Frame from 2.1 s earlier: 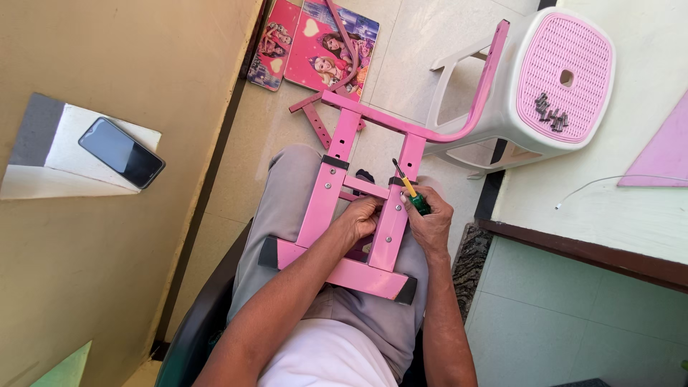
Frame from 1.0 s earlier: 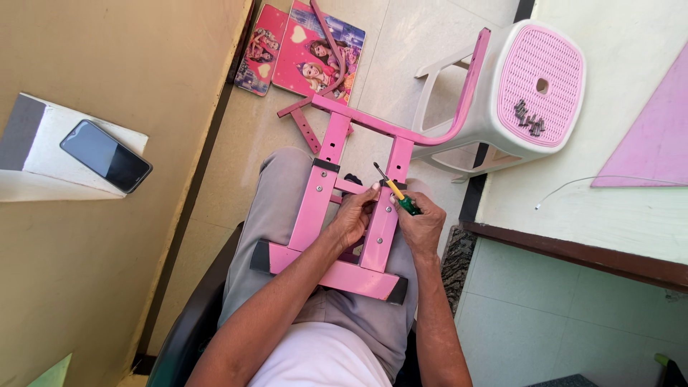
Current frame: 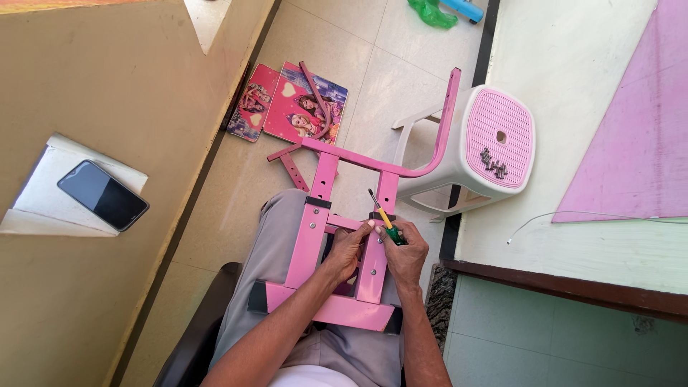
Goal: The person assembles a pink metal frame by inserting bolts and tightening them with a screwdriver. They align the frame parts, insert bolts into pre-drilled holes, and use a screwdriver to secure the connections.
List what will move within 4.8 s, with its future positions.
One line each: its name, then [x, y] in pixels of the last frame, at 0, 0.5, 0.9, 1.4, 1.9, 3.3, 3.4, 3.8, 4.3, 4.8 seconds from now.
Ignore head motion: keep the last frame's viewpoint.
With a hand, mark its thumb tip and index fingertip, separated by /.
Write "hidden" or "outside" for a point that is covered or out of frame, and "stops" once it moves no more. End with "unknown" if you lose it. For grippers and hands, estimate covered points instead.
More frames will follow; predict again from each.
green and yellow screwdriver: [387, 221] [426, 243] [431, 242] [420, 229] [417, 226] [401, 223] [406, 222] stops
right hand: [377, 230]/[386, 225] [425, 260]/[435, 238] [436, 246]/[454, 234] [422, 231]/[442, 216] [419, 225]/[437, 212] [426, 237]/[403, 213] [437, 239]/[412, 215] [406, 235]/[425, 221] [420, 244]/[406, 207] [397, 226]/[424, 223]

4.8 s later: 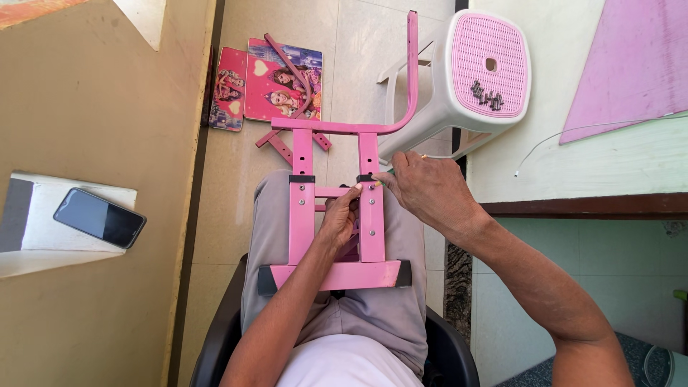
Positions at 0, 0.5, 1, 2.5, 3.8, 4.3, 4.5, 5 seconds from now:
right hand: [378, 181]/[405, 171] [404, 182]/[392, 161] [392, 178]/[389, 153] [386, 184]/[414, 173] [386, 179]/[405, 173] [400, 184]/[406, 170] [394, 184]/[410, 175] [394, 177]/[404, 164]

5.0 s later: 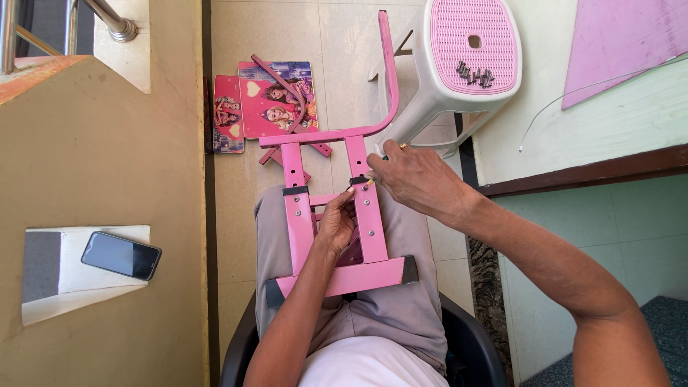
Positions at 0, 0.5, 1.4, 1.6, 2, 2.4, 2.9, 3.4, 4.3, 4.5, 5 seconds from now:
right hand: [374, 175]/[383, 161] [385, 184]/[392, 168] [378, 185]/[390, 167] [369, 184]/[397, 170] [390, 178]/[382, 157] [383, 181]/[393, 167] [391, 176]/[382, 161] [372, 186]/[397, 172] [371, 186]/[396, 175] [381, 177]/[370, 157] [399, 178]/[375, 161]

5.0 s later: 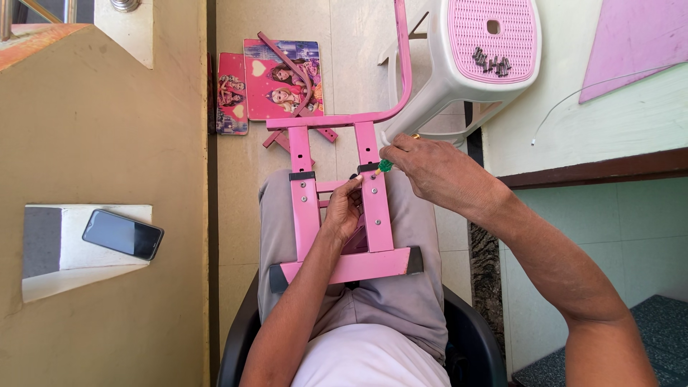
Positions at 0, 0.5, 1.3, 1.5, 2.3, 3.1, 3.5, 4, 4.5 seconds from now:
right hand: [411, 168]/[387, 149] [389, 175]/[398, 157] [397, 128]/[391, 156] [403, 134]/[392, 154] [401, 164]/[422, 159] [400, 162]/[416, 162] [393, 152]/[421, 151] [399, 170]/[407, 161] [390, 166]/[411, 165]

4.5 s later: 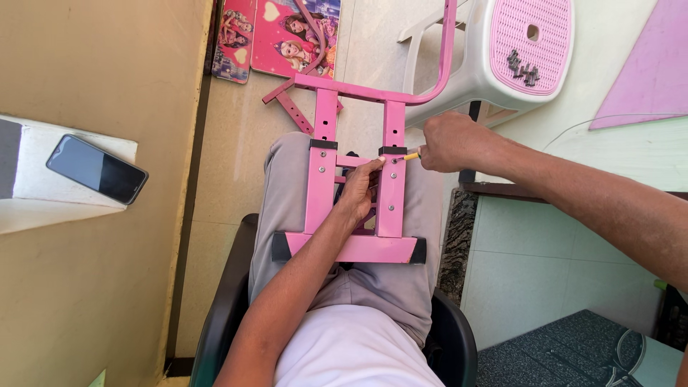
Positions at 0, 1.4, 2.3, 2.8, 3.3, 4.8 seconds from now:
right hand: [424, 154]/[445, 157] [439, 146]/[443, 134] [434, 151]/[461, 155] [435, 159]/[454, 155] [431, 166]/[441, 156] [435, 161]/[454, 158]

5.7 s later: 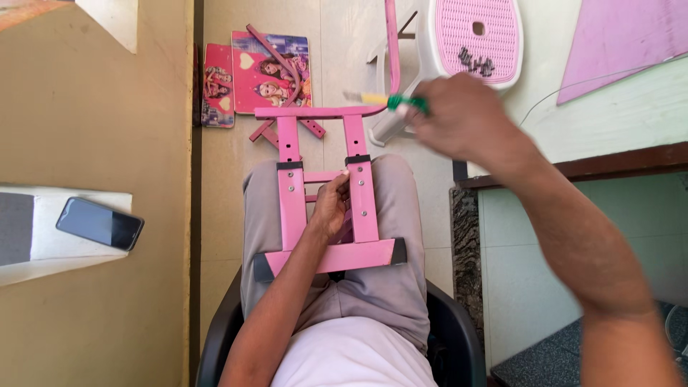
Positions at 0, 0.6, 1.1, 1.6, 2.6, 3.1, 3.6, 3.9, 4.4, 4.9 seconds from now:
pink metal chair frame: [324, 176] [327, 180] [310, 167] [309, 161] [303, 161] [331, 204] [359, 224] [362, 210] [354, 191] [340, 190]
green and yellow screwdriver: [391, 101] [452, 156] [450, 177] [459, 182] [465, 190] [491, 127] [544, 164] [539, 186] [476, 193] [428, 195]
left hand: [345, 173]/[354, 176] [383, 194]/[359, 192] [364, 183]/[358, 190] [347, 189]/[339, 186] [310, 198]/[305, 188] [250, 222]/[256, 184] [252, 196]/[278, 178] [314, 170]/[316, 168] [314, 152]/[314, 148] [292, 173]/[294, 164]
right hand: [410, 115]/[424, 116] [454, 176]/[439, 186] [453, 193]/[442, 206] [447, 183]/[439, 202] [449, 188]/[435, 185] [459, 149]/[443, 138] [516, 178]/[498, 162] [509, 194]/[490, 181] [451, 202]/[440, 187] [406, 203]/[403, 193]

